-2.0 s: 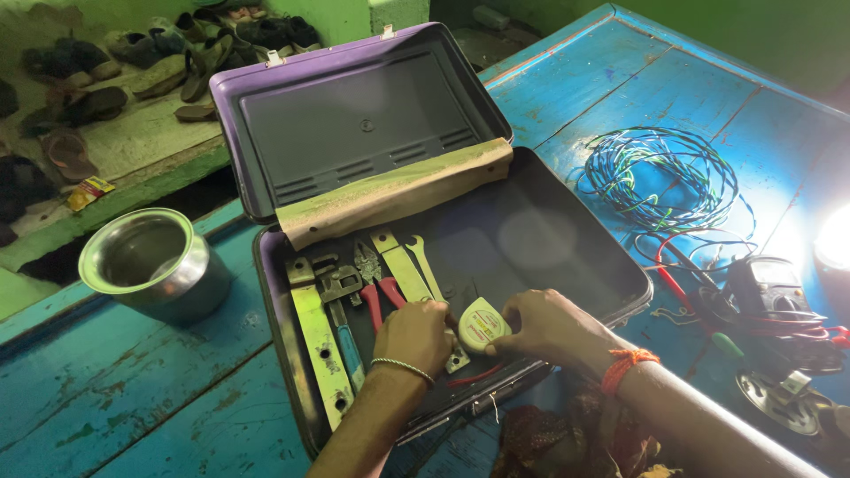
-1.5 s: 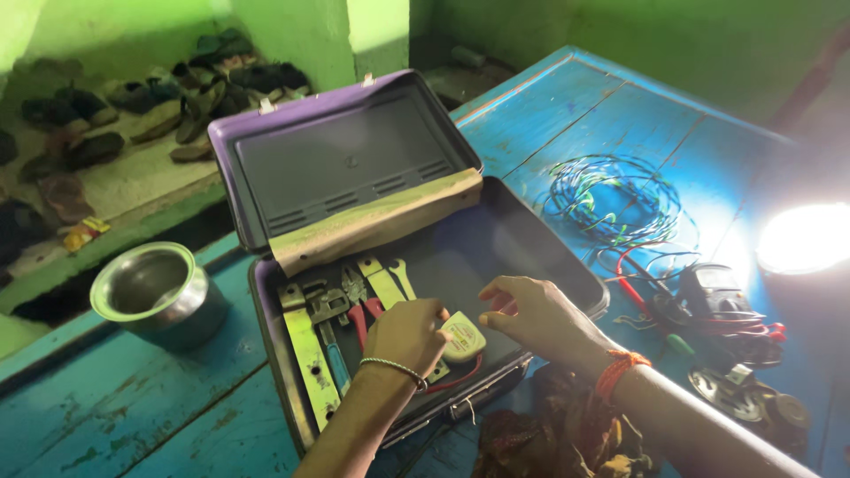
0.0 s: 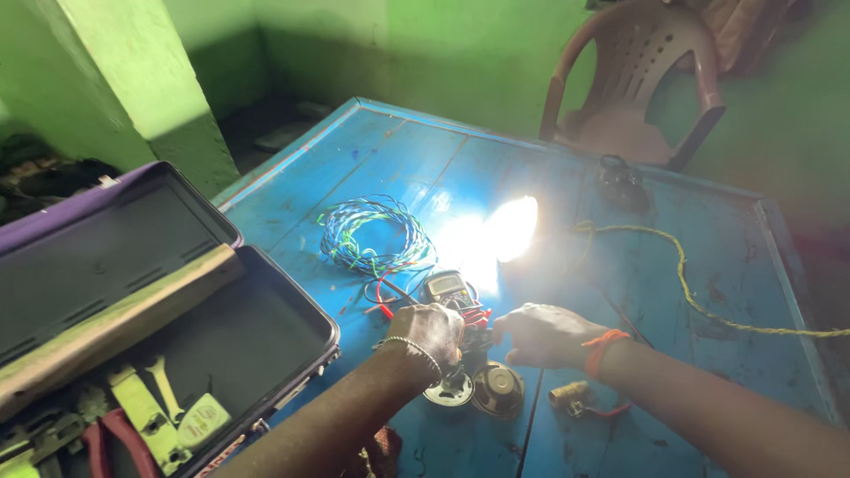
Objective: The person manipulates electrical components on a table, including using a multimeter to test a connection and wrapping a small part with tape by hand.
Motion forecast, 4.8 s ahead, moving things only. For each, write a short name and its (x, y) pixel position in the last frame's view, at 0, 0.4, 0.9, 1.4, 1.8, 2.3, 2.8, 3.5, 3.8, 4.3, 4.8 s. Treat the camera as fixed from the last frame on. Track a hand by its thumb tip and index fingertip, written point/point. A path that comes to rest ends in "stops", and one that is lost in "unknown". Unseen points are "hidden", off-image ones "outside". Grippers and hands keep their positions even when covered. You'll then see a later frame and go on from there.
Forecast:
brass valve with red handle: (572, 397) (572, 397) (588, 363) (510, 359) (448, 356) (462, 404) (454, 413) (458, 439) (476, 401) (479, 403) (482, 408)
dark patterned cloth rag: (377, 454) (377, 454) (377, 454) (377, 454) (377, 454) (377, 454) (295, 474) outside outside outside outside
left hand: (452, 347)/(444, 339) (497, 336)/(494, 335) (521, 334)/(513, 333) (527, 377)/(500, 331) (457, 359)/(460, 361) (331, 374)/(341, 372) (380, 446)/(361, 432) (386, 406)/(400, 395) (443, 421)/(431, 406) (449, 424)/(435, 411) (435, 427)/(436, 409)
right hand: (513, 359)/(499, 341) (572, 378)/(563, 351) (587, 368)/(576, 353) (520, 342)/(495, 331) (466, 352)/(475, 378) (468, 394)/(472, 385) (461, 410)/(465, 395) (484, 455)/(458, 429) (507, 412)/(485, 386) (501, 411)/(476, 390) (495, 405)/(471, 395)

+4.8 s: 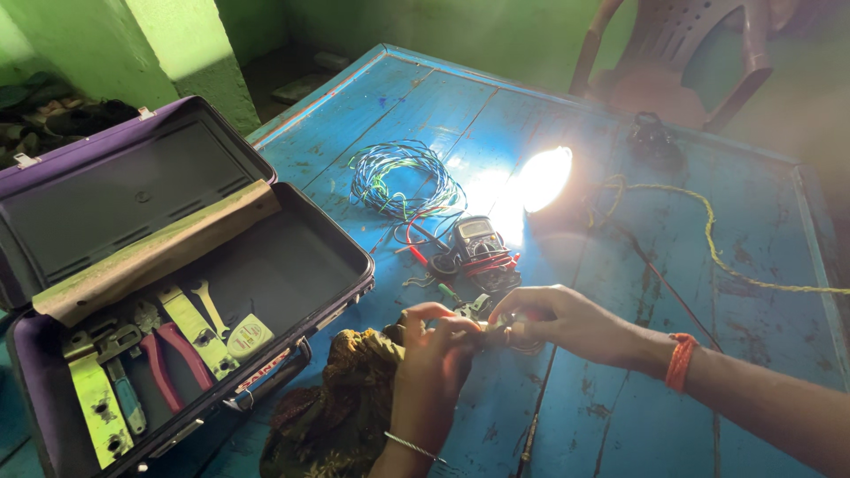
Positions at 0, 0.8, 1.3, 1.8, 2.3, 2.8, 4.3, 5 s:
brass valve with red handle: (502, 332) (496, 330) (493, 340) (505, 335) (497, 328) (491, 319) (508, 321) (510, 329)
dark patterned cloth rag: (340, 409) (346, 409) (333, 404) (345, 407) (352, 407) (356, 406) stops
left hand: (466, 341)/(468, 328) (482, 344)/(467, 325) (455, 351)/(468, 339) (462, 321)/(467, 296) (482, 319)/(481, 307) (472, 307)/(471, 307) (483, 305)/(501, 293) (499, 316)/(488, 297)
right hand: (512, 331)/(493, 327) (520, 331)/(498, 339) (499, 337)/(499, 339) (512, 321)/(505, 337) (500, 314)/(499, 338) (500, 315)/(495, 312) (510, 301)/(503, 320) (513, 327)/(504, 336)

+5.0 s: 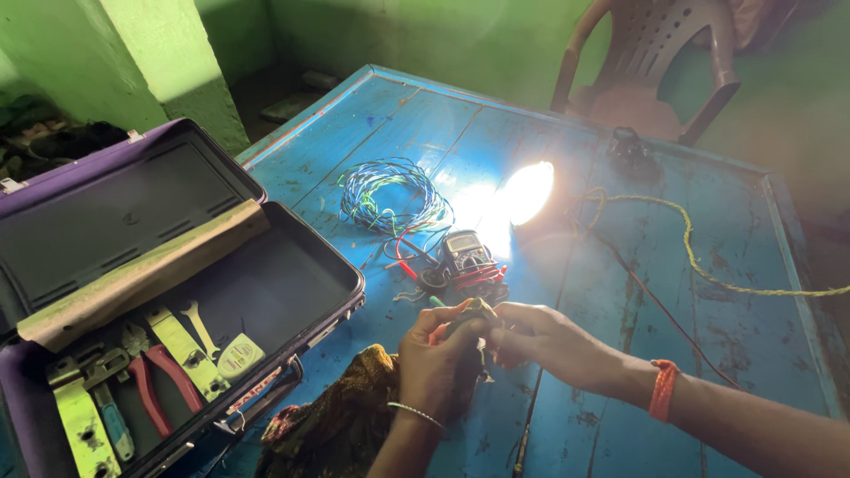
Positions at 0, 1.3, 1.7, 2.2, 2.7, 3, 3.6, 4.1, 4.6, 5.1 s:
brass valve with red handle: (487, 335) (481, 348) (482, 355) (474, 352) (476, 349) (477, 339) (467, 328) (468, 325) (462, 315) (464, 333)
left hand: (477, 322)/(467, 305) (444, 316)/(461, 326) (465, 323)/(470, 340) (445, 317)/(461, 350) (456, 320)/(462, 348) (462, 317)/(477, 360) (436, 320)/(465, 356) (456, 319)/(458, 306) (449, 322)/(468, 313) (428, 312)/(449, 306)
right hand: (489, 333)/(482, 342) (502, 334)/(491, 357) (491, 342)/(487, 359) (476, 330)/(487, 358) (483, 334)/(490, 352) (482, 344)/(483, 328) (479, 323)/(474, 325) (477, 333)/(479, 334) (470, 319)/(474, 316) (477, 335)/(477, 322)

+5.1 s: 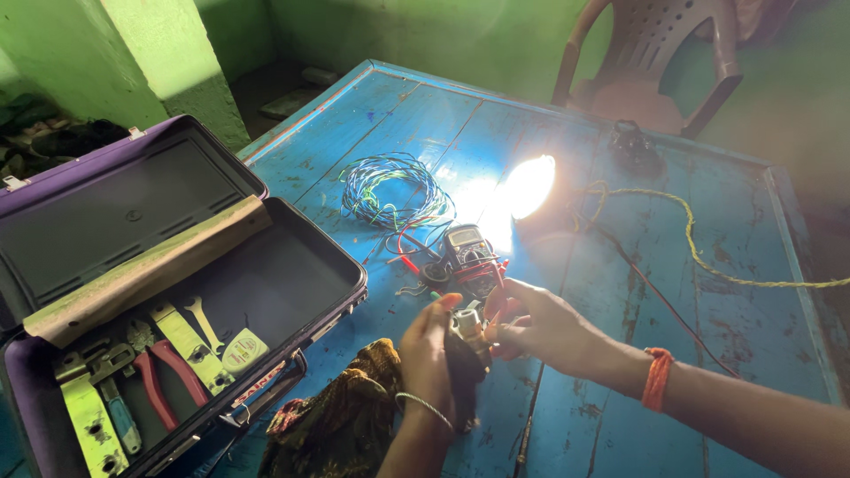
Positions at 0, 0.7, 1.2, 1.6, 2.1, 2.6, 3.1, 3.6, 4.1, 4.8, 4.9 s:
brass valve with red handle: (475, 328) (474, 316) (491, 340) (483, 330) (482, 331) (487, 313) (482, 313) (492, 302) (495, 312) stops
dark patterned cloth rag: (345, 413) (349, 414) (346, 415) (341, 417) (347, 415) (348, 408) (361, 393) (354, 386) (345, 405) stops
left hand: (439, 308)/(459, 302) (470, 313)/(453, 287) (489, 344)/(482, 337) (473, 319)/(460, 333) (470, 310)/(475, 307) (480, 313)/(470, 315) (452, 308)/(446, 305) (477, 306)/(468, 297) (478, 317)/(471, 310) (478, 318)/(479, 308) (475, 313)/(477, 306)
right hand: (488, 331)/(488, 317) (482, 320)/(492, 309) (491, 358)/(496, 329) (487, 350)/(490, 326) (490, 336)/(491, 311) (488, 324)/(486, 304) (494, 303)/(478, 279) (498, 292)/(485, 275) (499, 296)/(489, 290) (498, 299)/(493, 279) (490, 308)/(491, 283)

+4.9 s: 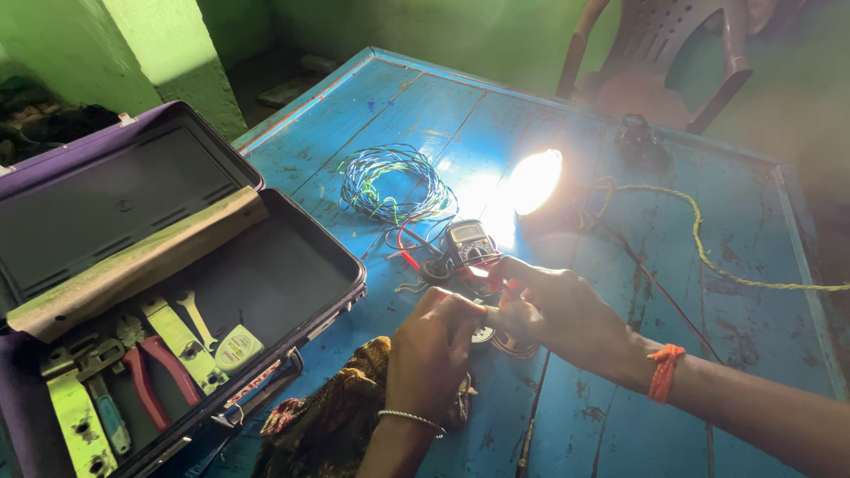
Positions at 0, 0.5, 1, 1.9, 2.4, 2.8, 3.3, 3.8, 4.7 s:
brass valve with red handle: (501, 312) (489, 313) (501, 347) (511, 357) (504, 342) (513, 352) (494, 354) (506, 351) (510, 347)
left hand: (477, 318)/(480, 311) (479, 324)/(474, 325) (428, 297)/(423, 295) (493, 344)/(503, 325) (432, 317)/(436, 316) (448, 304)/(454, 304) (447, 303)/(460, 303) (497, 323)/(498, 303) (500, 333)/(501, 333)
right hand: (494, 313)/(494, 287) (492, 331)/(476, 304) (513, 334)/(495, 307) (494, 333)/(515, 347) (499, 320)/(507, 317) (503, 365)/(499, 326) (492, 378)/(484, 356) (504, 364)/(495, 350) (515, 366)/(498, 338)

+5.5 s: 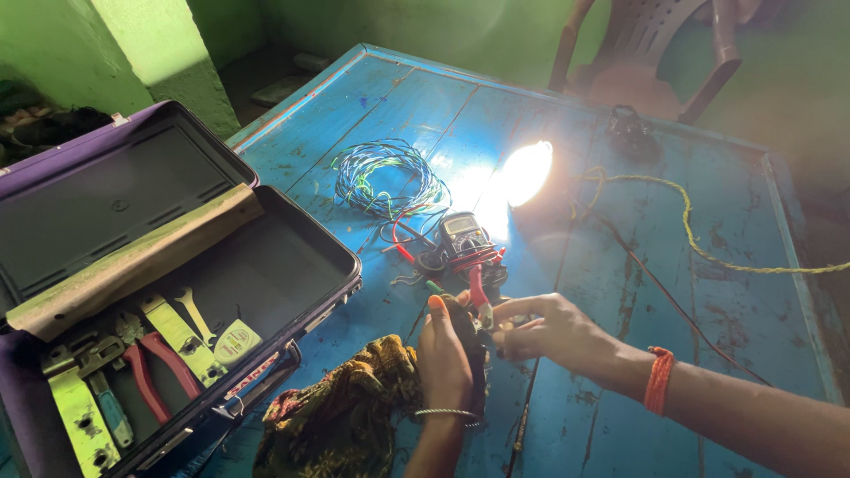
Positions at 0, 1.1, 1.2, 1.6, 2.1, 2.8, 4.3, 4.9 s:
brass valve with red handle: (487, 320) (487, 317) (489, 316) (496, 314) (493, 314) (482, 314) (495, 331) (508, 311)
left hand: (446, 300)/(475, 309) (470, 309)/(470, 301) (471, 306)/(475, 288) (480, 316)/(480, 303) (471, 321)/(482, 319) (451, 299)/(448, 284) (471, 308)/(478, 319) (476, 304)/(473, 295)
right hand: (501, 343)/(486, 319) (506, 342)/(491, 323) (502, 341)/(489, 321) (494, 327)/(480, 312) (482, 342)/(471, 281) (492, 322)/(482, 300) (490, 296)/(464, 309) (518, 285)/(496, 293)

